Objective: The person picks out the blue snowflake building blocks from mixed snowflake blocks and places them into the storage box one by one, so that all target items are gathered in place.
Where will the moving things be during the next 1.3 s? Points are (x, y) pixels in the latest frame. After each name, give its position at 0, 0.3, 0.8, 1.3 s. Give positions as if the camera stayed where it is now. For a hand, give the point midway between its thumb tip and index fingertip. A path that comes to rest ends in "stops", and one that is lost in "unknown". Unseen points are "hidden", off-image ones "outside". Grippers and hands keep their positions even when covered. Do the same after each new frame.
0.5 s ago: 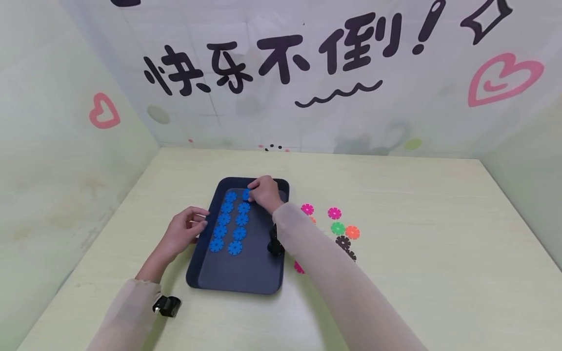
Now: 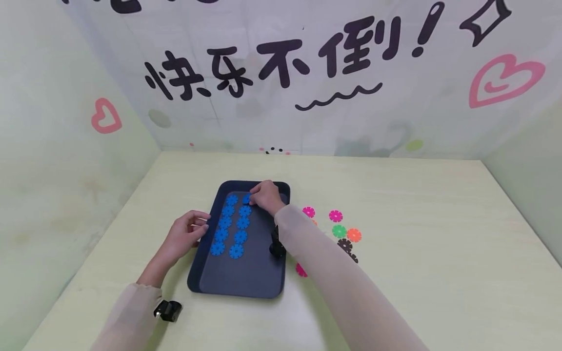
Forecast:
left hand: (208, 222) (208, 224) (205, 220) (193, 186)
right hand: (250, 195) (250, 196) (272, 172) (388, 169)

